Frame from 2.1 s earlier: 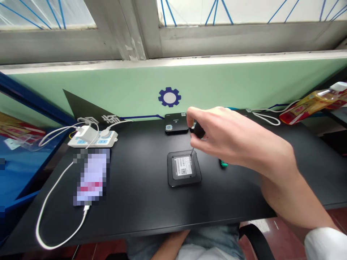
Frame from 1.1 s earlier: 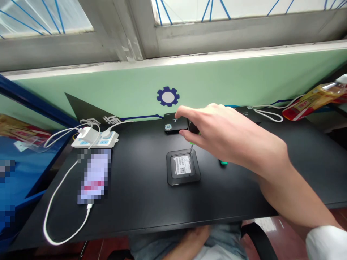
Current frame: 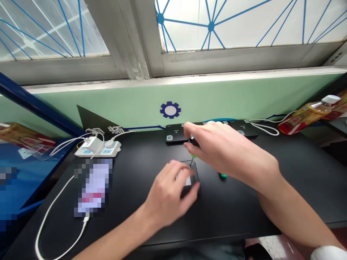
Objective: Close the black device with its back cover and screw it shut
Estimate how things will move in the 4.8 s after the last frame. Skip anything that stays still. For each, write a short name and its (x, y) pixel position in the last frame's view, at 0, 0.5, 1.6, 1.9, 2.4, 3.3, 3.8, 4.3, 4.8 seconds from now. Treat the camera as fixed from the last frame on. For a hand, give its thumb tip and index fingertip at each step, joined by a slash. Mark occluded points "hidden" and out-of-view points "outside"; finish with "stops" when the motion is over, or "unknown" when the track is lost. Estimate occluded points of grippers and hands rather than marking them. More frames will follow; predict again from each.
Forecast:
left hand: (196, 189)/(196, 185) (186, 178)/(185, 161) (187, 178)/(187, 163) (187, 178)/(187, 163) (186, 177)/(186, 163) (182, 172)/(181, 163) stops

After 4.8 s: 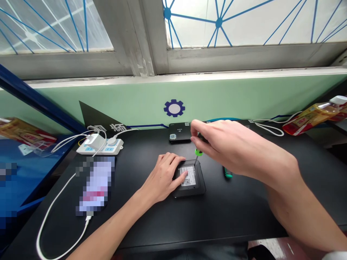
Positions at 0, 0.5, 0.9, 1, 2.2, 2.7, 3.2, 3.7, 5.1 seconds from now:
green and black screwdriver: (200, 144) (199, 145) (199, 145) (200, 146) (201, 145) (200, 145) (202, 153) (201, 167) (203, 171)
right hand: (196, 139)/(205, 145) (198, 140)/(205, 147) (202, 143)/(206, 153) (198, 140)/(204, 147) (197, 142)/(206, 148) (192, 143)/(210, 148) (196, 153)/(216, 159) (196, 167)/(216, 171) (201, 180)/(206, 184)

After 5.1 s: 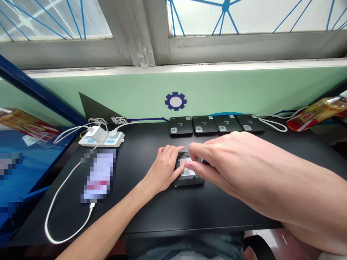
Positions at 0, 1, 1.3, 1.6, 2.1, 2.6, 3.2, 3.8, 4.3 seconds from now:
right hand: (202, 172)/(206, 177) (202, 168)/(207, 171) (201, 168)/(203, 171) (202, 169)/(207, 174) (206, 168)/(205, 171) (203, 172)/(211, 182) (200, 170)/(207, 174) (197, 168)/(207, 177) (201, 168)/(204, 172)

